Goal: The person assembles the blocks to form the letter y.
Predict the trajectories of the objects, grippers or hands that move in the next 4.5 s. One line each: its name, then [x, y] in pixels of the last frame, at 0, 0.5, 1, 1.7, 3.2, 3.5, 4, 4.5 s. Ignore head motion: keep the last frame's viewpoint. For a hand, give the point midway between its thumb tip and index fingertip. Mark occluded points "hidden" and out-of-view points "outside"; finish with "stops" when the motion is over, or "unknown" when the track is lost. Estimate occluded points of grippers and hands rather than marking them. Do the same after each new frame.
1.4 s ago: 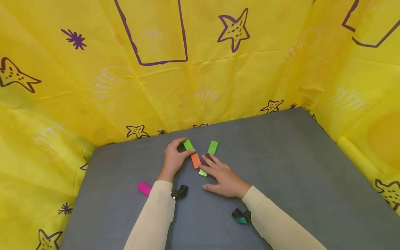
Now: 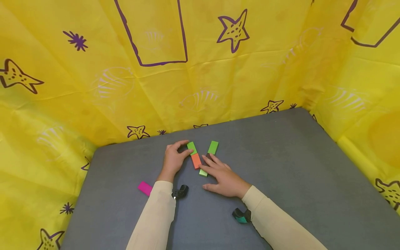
left hand: [188, 146] [186, 144] [181, 140] [157, 136] [121, 174] [126, 177] [137, 186] [143, 191]

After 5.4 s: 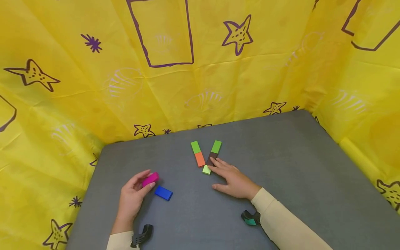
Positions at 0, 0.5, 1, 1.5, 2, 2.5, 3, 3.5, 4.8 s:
magenta rectangular block: [150, 180] [164, 176] [176, 174] [196, 179] [199, 180] [201, 182] stops
left hand: [148, 179] [162, 175] [175, 173] [194, 177] [197, 179] [196, 182] [197, 183] [198, 183] [165, 167]

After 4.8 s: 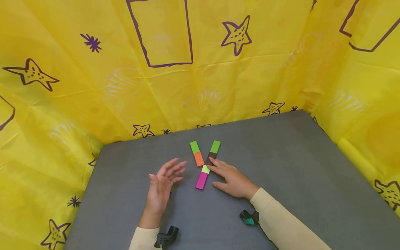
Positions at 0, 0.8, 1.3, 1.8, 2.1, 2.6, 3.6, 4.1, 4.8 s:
blue rectangular block: [162, 193] [162, 193] [162, 193] [162, 193] [162, 193] [162, 195] [158, 187] [159, 184] [173, 185]
left hand: [164, 166] [139, 165] [137, 169] [141, 174] [144, 178] [160, 189] [159, 186] [160, 184] [175, 186]

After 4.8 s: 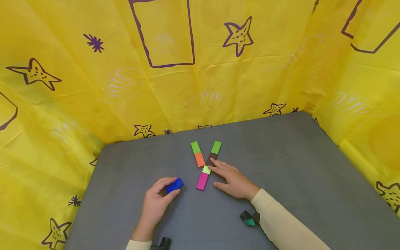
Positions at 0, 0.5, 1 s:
blue rectangular block: [174, 185] [186, 193] [192, 198]
left hand: [176, 186] [188, 192] [196, 195]

